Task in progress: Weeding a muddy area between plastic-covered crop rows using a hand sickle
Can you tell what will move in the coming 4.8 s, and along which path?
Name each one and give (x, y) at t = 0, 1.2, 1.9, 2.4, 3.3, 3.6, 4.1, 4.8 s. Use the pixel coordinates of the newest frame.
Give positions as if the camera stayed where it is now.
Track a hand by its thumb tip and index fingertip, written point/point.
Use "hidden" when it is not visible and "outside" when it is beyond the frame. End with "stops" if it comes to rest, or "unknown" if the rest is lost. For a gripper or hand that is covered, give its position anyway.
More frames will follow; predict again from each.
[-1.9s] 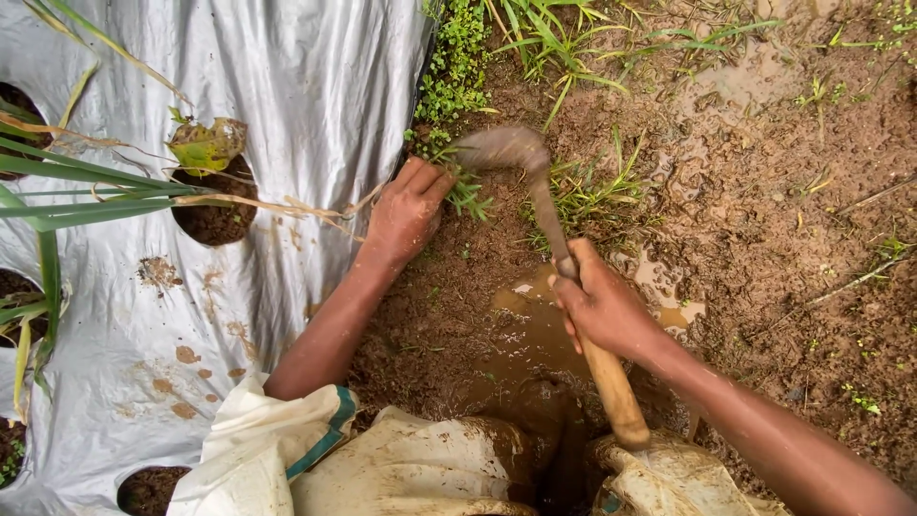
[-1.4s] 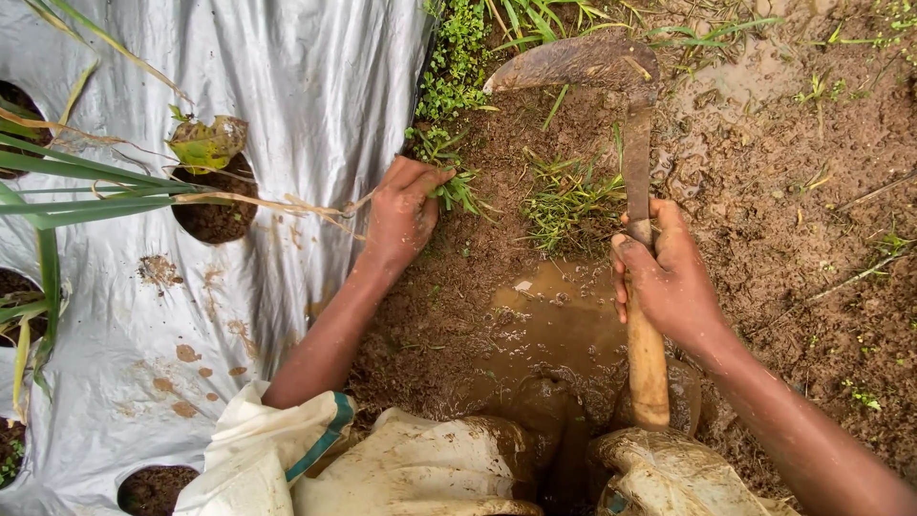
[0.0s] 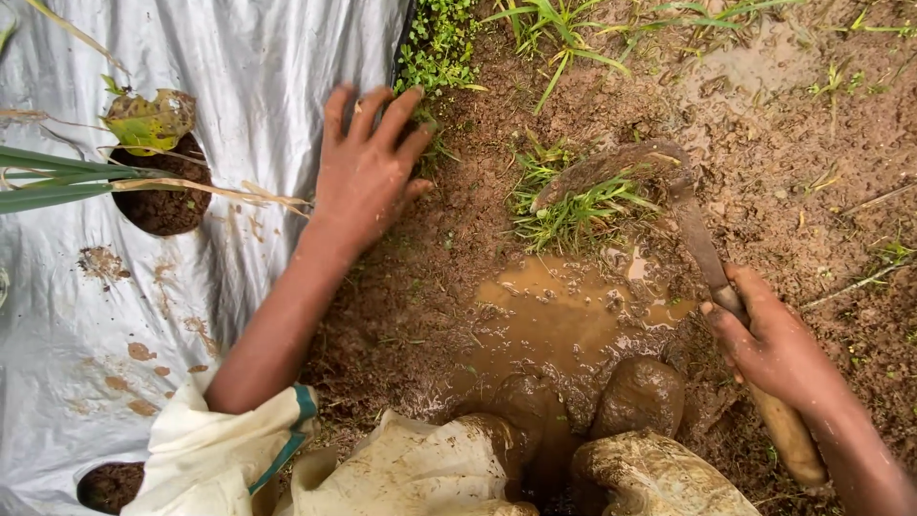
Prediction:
curved sickle with wooden handle: (708, 261) (703, 264) (754, 240) (702, 261) (702, 257) (737, 230) (709, 247) (702, 246)
small green weed sprig: (434, 143) (441, 143) (553, 213) hidden hidden hidden hidden hidden
left hand: (430, 191)/(431, 120) (465, 140)/(454, 134) (572, 257)/(569, 202) (466, 167)/(473, 150) (583, 254)/(590, 206) (581, 257)/(585, 209) (423, 140)/(430, 62) (416, 121)/(397, 108)
right hand: (718, 319)/(707, 284) (700, 311)/(693, 293) (738, 293)/(741, 284) (707, 312)/(699, 280) (705, 307)/(699, 296) (726, 281)/(725, 269) (711, 300)/(705, 274) (705, 303)/(714, 259)

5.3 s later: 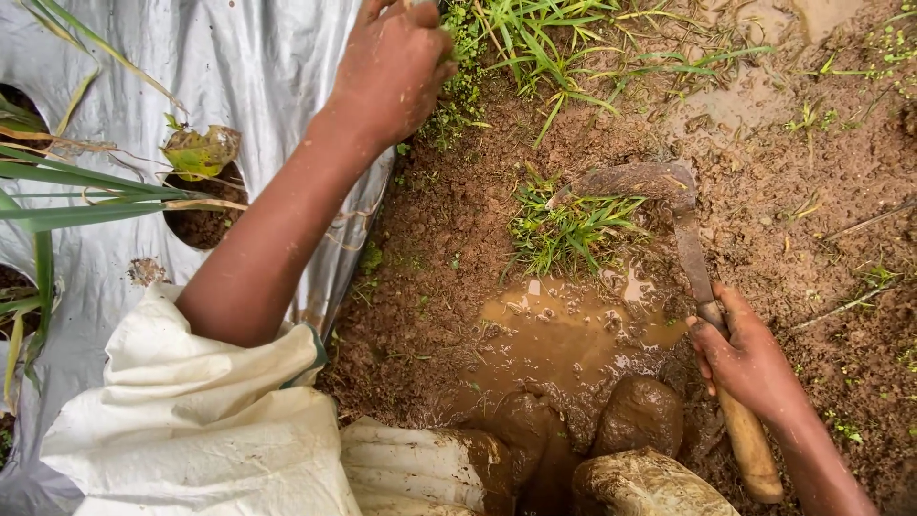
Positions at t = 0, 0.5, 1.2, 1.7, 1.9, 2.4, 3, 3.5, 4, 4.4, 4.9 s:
left hand: (460, 65)/(443, 71) (405, 147)/(426, 107) (416, 136)/(417, 139) (431, 67)/(427, 71) (421, 117)/(428, 88) (414, 109)/(430, 108) (427, 118)/(434, 115) (403, 100)/(418, 100) (404, 94)/(399, 84) (412, 176)/(418, 106) (398, 138)/(416, 139)
right hand: (695, 323)/(692, 292) (695, 325)/(689, 301) (691, 323)/(686, 305) stops

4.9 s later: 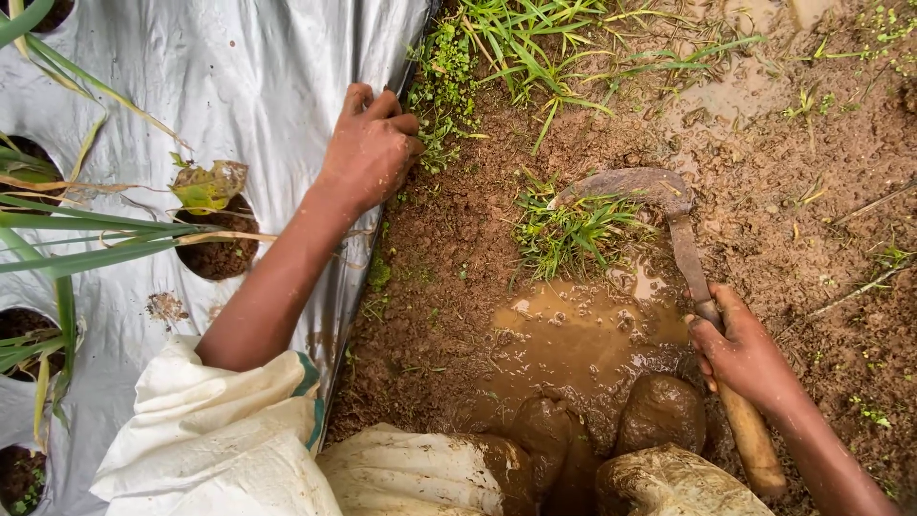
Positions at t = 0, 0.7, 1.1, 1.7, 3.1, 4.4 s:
curved sickle with wooden handle: (691, 268) (692, 268) (692, 268) (760, 224) (739, 226) (819, 251)
clump of small-leaved weeds: (438, 143) (443, 146) (457, 149) (552, 219) hidden hidden
left hand: (398, 155)/(416, 155) (410, 167)/(426, 152) (449, 163)/(445, 164) (575, 284)/(555, 220) (459, 151)/(448, 131) (585, 233)/(570, 189)
right hand: (698, 323)/(692, 296) (696, 322)/(686, 302) (697, 322)/(688, 299) (752, 271)/(756, 259) (740, 280)/(734, 270) (795, 305)/(819, 310)

